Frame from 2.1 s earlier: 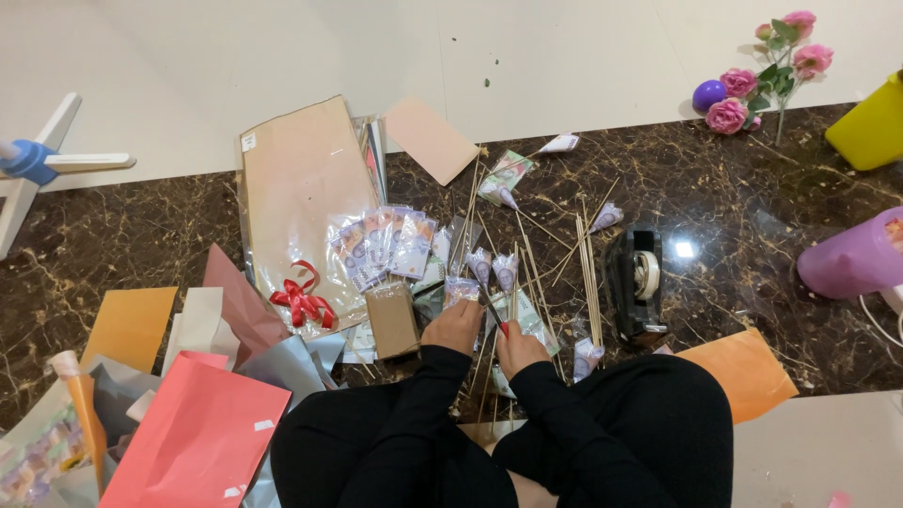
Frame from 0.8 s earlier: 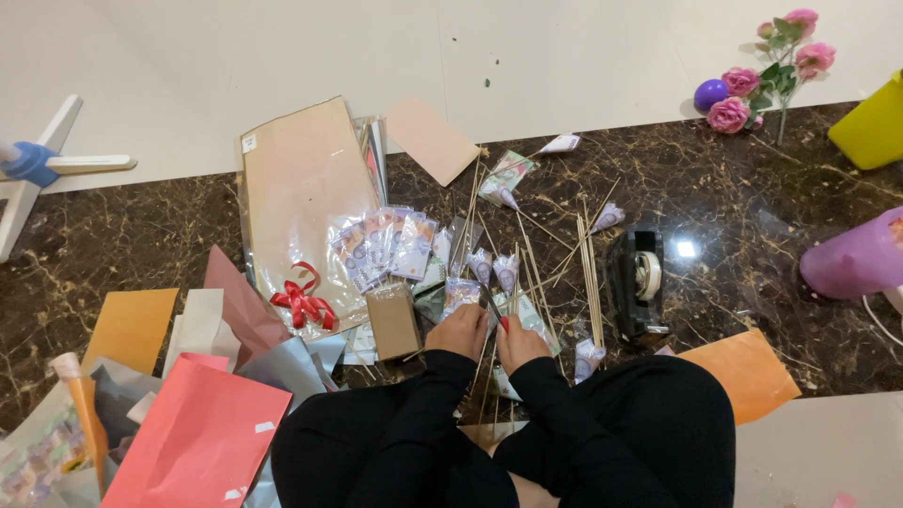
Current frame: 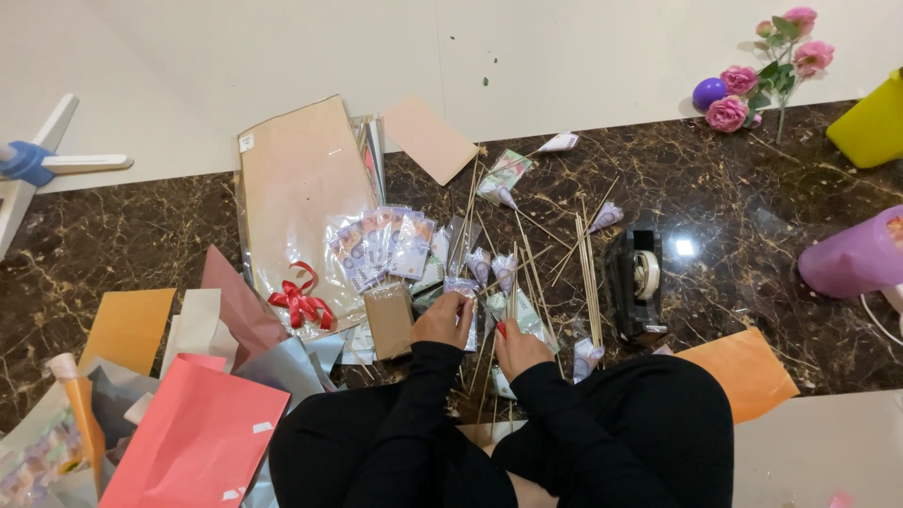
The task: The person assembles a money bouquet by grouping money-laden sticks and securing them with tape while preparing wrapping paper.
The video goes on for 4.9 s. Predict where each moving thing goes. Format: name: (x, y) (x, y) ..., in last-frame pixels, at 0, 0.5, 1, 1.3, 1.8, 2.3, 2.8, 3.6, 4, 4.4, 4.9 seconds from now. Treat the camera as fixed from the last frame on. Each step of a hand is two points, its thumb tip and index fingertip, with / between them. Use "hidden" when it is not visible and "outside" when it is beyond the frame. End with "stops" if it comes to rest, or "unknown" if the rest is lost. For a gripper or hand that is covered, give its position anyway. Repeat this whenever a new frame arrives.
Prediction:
thin wooden skewer: (470, 301) (462, 316) (454, 327) (446, 339) (462, 311) (472, 300) (458, 319) (445, 341) (453, 327) (473, 299) (472, 297)
left hand: (469, 301)/(464, 308) (476, 310)/(466, 314) (477, 316)/(467, 319) (486, 323)/(475, 327) (470, 307)/(464, 314) (466, 301)/(461, 310) (474, 313)/(465, 317) (485, 325)/(474, 329) (480, 317)/(471, 319) (467, 302)/(462, 311) (466, 300)/(458, 306)

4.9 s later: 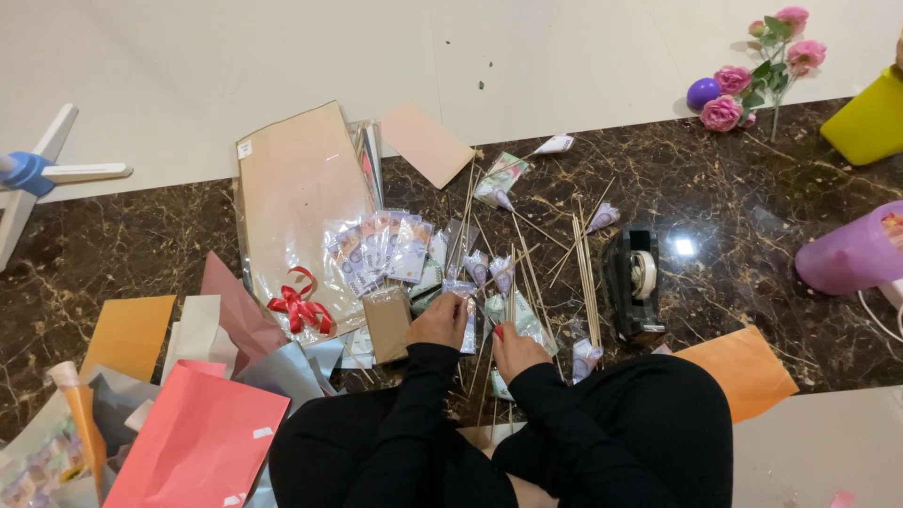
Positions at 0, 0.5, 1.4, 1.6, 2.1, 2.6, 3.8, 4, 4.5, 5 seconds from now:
thin wooden skewer: (470, 299) (461, 313) (450, 330) (446, 339) (452, 328) (472, 302) (453, 329) (450, 333) (450, 338) (470, 304)
left hand: (464, 303)/(457, 308) (470, 312)/(461, 319) (476, 320)/(466, 325) (478, 323)/(467, 330) (476, 318)/(468, 320) (466, 306)/(460, 312) (475, 321)/(464, 327) (477, 322)/(466, 325) (482, 320)/(473, 324) (464, 307)/(459, 315)

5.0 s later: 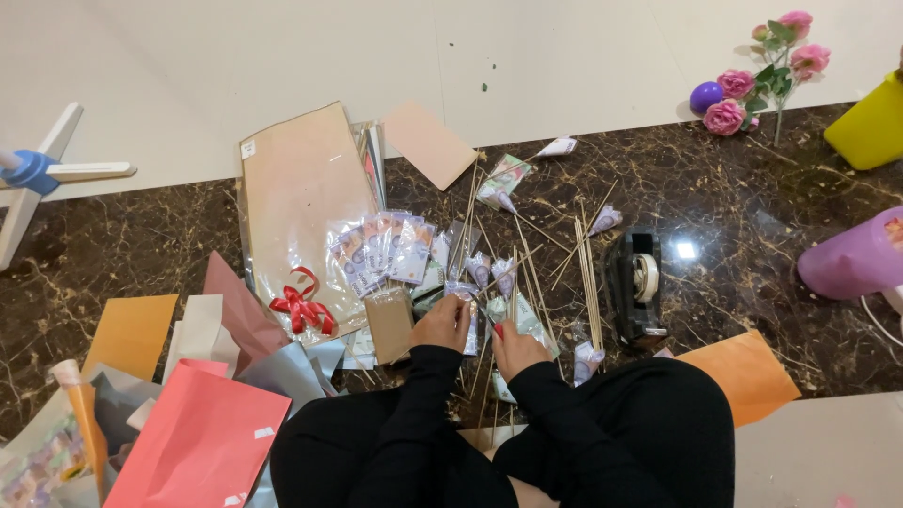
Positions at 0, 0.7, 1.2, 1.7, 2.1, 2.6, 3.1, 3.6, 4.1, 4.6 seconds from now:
thin wooden skewer: (471, 301) (459, 319) (445, 340) (466, 306) (472, 300) (473, 300) (457, 321) (451, 330) (444, 341) (468, 306)
left hand: (465, 304)/(461, 312) (473, 313)/(463, 317) (486, 325)/(475, 328) (468, 306)/(462, 312) (467, 304)/(461, 311) (467, 304)/(461, 312) (475, 317)/(467, 321) (477, 320)/(467, 322) (483, 326)/(473, 331) (467, 304)/(463, 311)

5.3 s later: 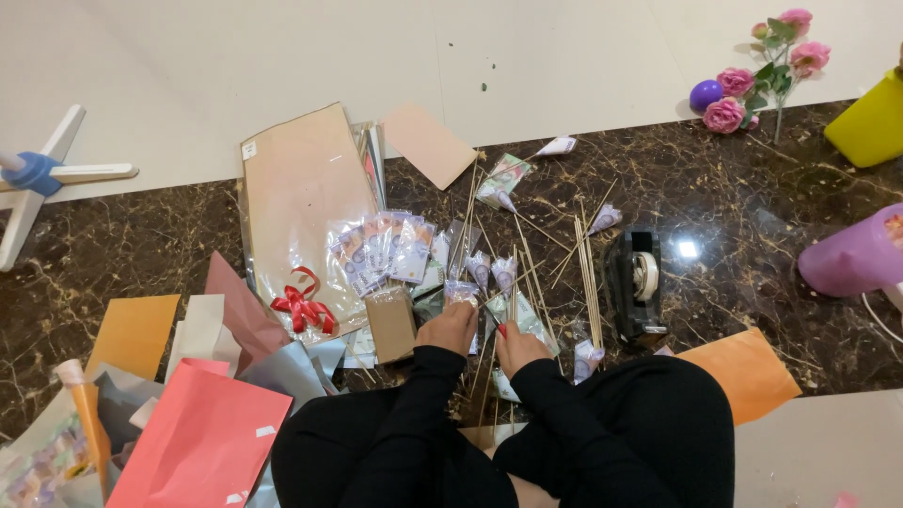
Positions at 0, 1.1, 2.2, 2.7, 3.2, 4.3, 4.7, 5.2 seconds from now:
thin wooden skewer: (460, 316) (451, 337) (465, 308) (451, 334) (445, 344) (471, 303) (452, 329) (446, 341)
left hand: (477, 313)/(466, 318) (483, 322)/(475, 326) (469, 311)/(461, 317) (478, 321)/(469, 325) (486, 330)/(475, 334) (465, 308)/(459, 315) (475, 319)/(466, 326) (481, 325)/(470, 330)

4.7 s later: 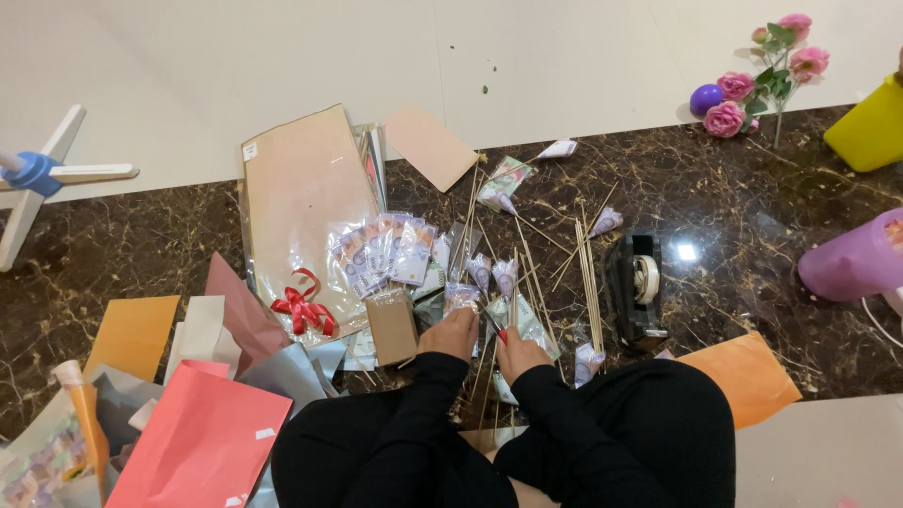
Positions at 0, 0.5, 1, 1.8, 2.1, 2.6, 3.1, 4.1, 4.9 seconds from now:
red utility knife: (502, 334) (502, 333) (501, 325) (511, 342) (514, 349) (521, 362) stops
thin wooden skewer: (453, 329) (447, 340) (451, 335) (455, 301) (474, 295) (492, 312) (494, 314) (494, 332) (498, 336)
left hand: (476, 319)/(467, 326) (481, 324)/(470, 330) (483, 325)/(478, 327) (462, 295)/(461, 297) (466, 297)/(463, 297) (490, 315)/(489, 314) (490, 319)/(488, 319) (491, 335)/(489, 340) (491, 340)/(495, 346)
right hand: (496, 340)/(508, 344) (496, 338)/(508, 344) (497, 331)/(507, 337) (515, 357)/(524, 338) (512, 346)/(525, 336) (501, 319)/(501, 309) (502, 319)/(499, 319) (502, 337)/(499, 336) (501, 339)/(496, 345)

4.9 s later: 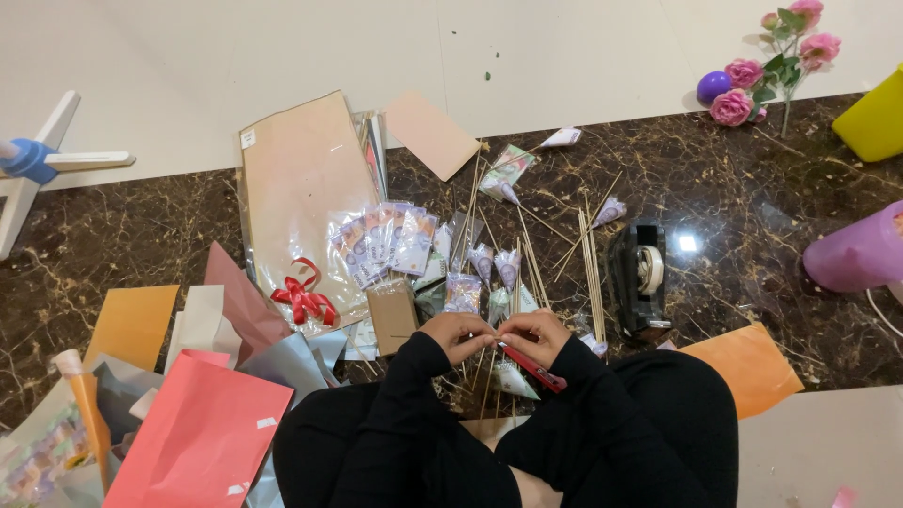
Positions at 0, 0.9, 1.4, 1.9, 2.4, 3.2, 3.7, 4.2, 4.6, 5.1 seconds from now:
red utility knife: (525, 363) (525, 363) (525, 363) (525, 363) (509, 350) (500, 319) stops
thin wooden skewer: (497, 333) (497, 333) (494, 330) (485, 316) (450, 294) (450, 290) (465, 299) (466, 299) (452, 315) (443, 332)
left hand: (490, 337)/(494, 343) (493, 338)/(496, 343) (490, 334)/(488, 341) (478, 321)/(478, 318) (451, 296)/(456, 300) (454, 293)/(458, 295) (466, 300)/(468, 302) (467, 303)/(467, 304) (475, 309)/(471, 308) (477, 321)/(473, 323)
right hand: (500, 337)/(494, 343) (502, 339)/(498, 342) (500, 333)/(495, 334) (494, 324)/(493, 308) (513, 362)/(519, 339) (493, 328)/(500, 327) (491, 326)/(501, 324) (492, 327)/(504, 326) stops

